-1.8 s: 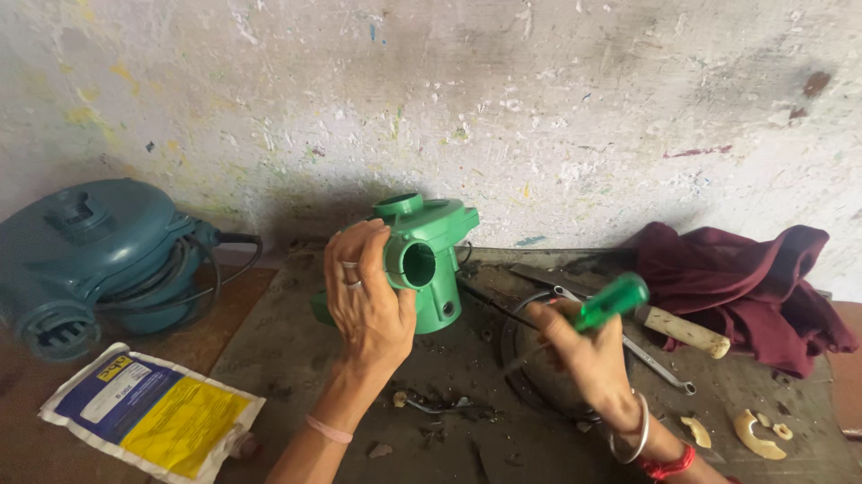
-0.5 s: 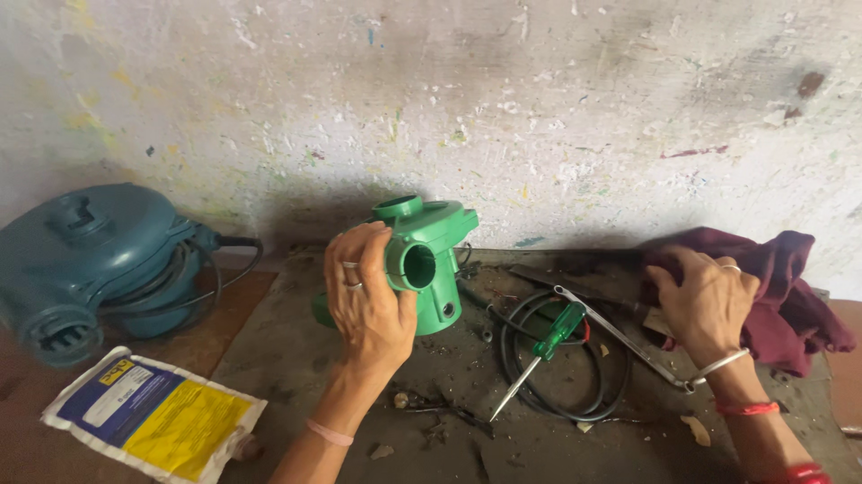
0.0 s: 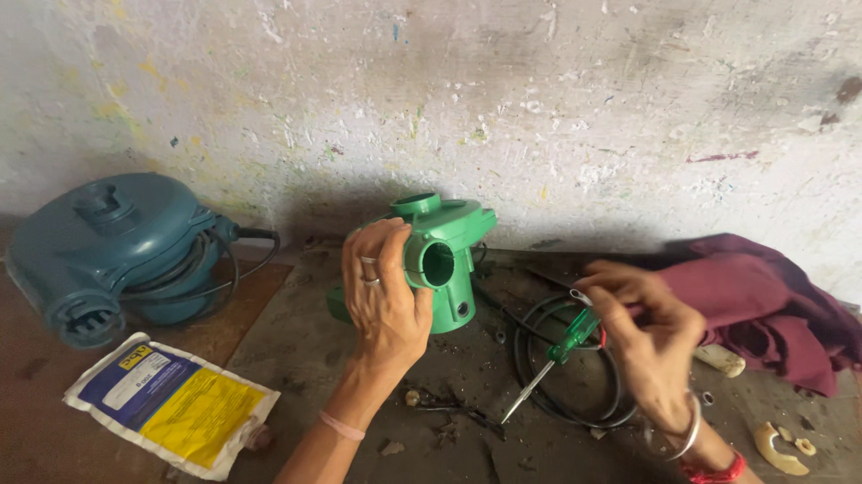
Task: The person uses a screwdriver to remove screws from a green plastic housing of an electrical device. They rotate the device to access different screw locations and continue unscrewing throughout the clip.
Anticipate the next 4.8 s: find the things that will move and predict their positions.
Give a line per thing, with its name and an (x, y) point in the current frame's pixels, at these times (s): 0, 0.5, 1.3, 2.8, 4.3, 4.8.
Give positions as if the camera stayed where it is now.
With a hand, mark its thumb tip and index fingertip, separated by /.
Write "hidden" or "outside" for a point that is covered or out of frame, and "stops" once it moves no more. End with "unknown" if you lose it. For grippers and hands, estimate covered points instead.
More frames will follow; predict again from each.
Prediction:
maroon cloth: (734, 307) (704, 324) (696, 328) (705, 338) stops
right hand: (601, 293)/(599, 300) (492, 335)/(475, 304) (483, 336)/(471, 299) (543, 274)/(525, 313) (508, 322)/(500, 298) (514, 310)/(510, 299)

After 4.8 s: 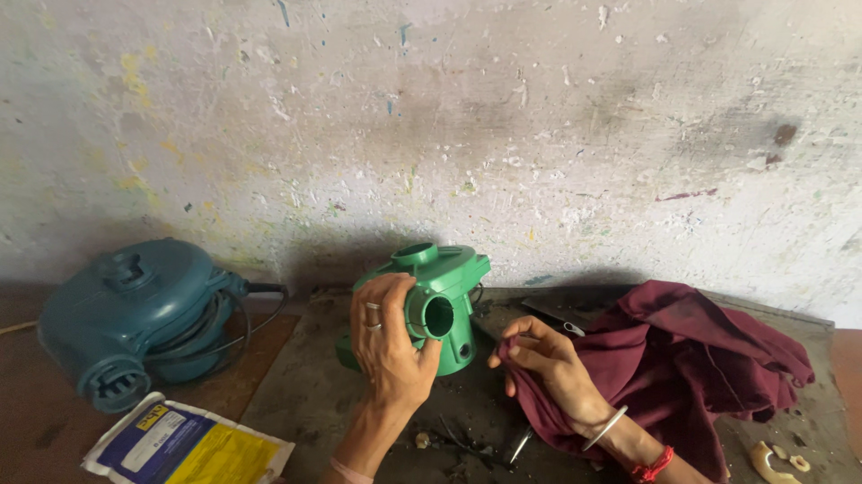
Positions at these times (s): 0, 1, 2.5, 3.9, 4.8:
left hand: (438, 316)/(410, 279) (444, 313)/(412, 277) (438, 320)/(413, 278) (443, 329)/(426, 286) (438, 325)/(415, 282)
right hand: (512, 351)/(507, 340) (504, 354)/(498, 346) (475, 372)/(471, 359) (481, 361)/(478, 343) (492, 379)/(470, 358)

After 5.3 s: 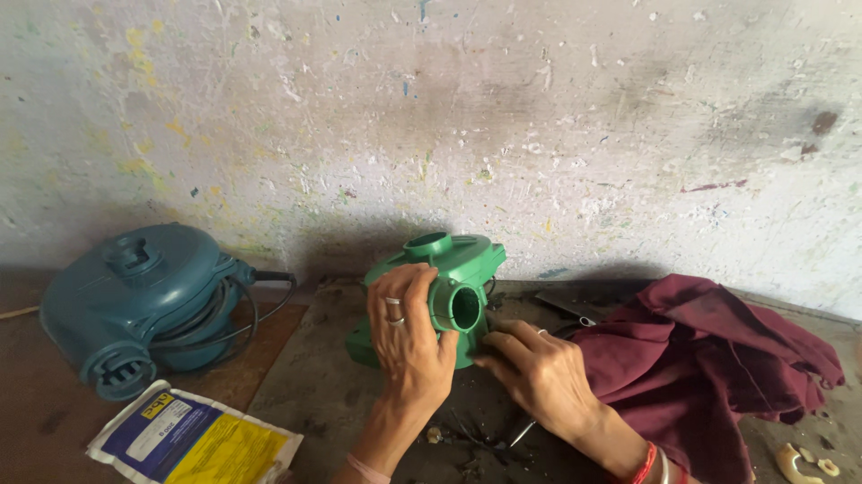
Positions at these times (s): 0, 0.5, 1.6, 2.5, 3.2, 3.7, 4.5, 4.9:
maroon cloth: (700, 366) (698, 362) (695, 363) (696, 359) (694, 359) (712, 349) (735, 351) (735, 351)
small black screw cap: hidden hidden hidden hidden hidden (519, 364) (505, 353) (499, 348)
right hand: (485, 362)/(490, 339) (513, 366)/(490, 334) (494, 350)/(487, 331) (506, 363)/(493, 333) (502, 322)/(494, 344) (706, 272)/(737, 277) (516, 378)/(509, 362) (504, 360)/(499, 341)

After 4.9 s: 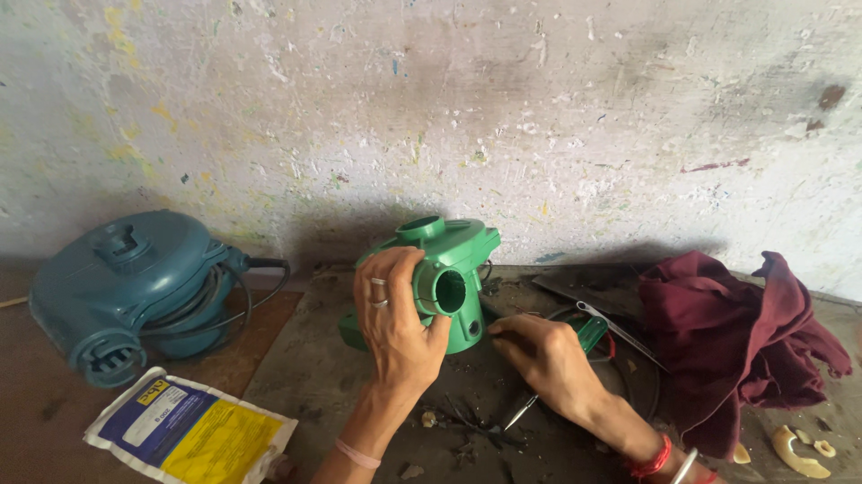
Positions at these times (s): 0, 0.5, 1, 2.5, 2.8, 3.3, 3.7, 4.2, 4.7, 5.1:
small black screw cap: (493, 335) (494, 336) (502, 316) (493, 330) stops
left hand: (447, 294)/(419, 253) (447, 295)/(421, 251) (443, 289)/(416, 258) (461, 307)/(448, 263) stops
right hand: (501, 348)/(495, 329) (502, 342)/(493, 327) (507, 331)/(510, 317) (495, 341)/(502, 326) (497, 345)/(501, 322) (498, 343)/(500, 327) (505, 346)/(494, 331) (501, 343)/(502, 328) stops

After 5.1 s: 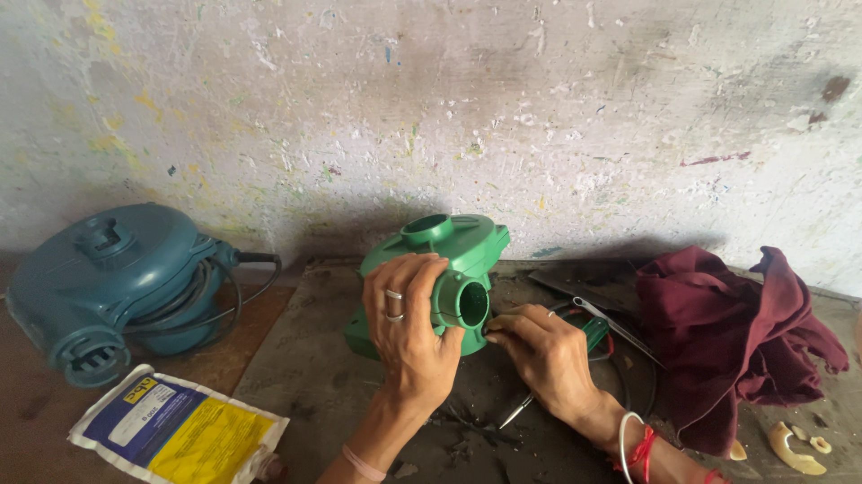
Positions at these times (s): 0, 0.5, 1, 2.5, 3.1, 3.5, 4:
green-handled screwdriver: (560, 367) (560, 367) (560, 367) (573, 307) (587, 334) (580, 342) (580, 339)
right hand: (494, 340)/(496, 326) (500, 339)/(493, 328) (496, 334)/(498, 321) (591, 335)/(602, 300) (607, 349)/(612, 331) (600, 351)/(603, 336) (602, 345)/(606, 336)

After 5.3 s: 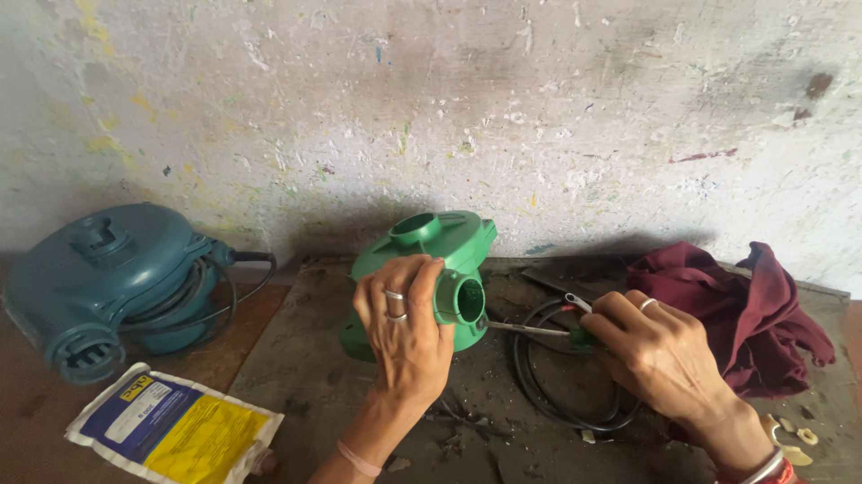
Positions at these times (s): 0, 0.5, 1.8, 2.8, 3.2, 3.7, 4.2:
left hand: (448, 300)/(436, 260) (447, 300)/(432, 260) (446, 298)/(428, 256) stops
right hand: (603, 353)/(586, 319) (588, 366)/(595, 341) (580, 335)/(591, 326) (570, 355)/(581, 316) (574, 346)/(585, 323) (579, 355)/(597, 329) (604, 362)/(600, 330)

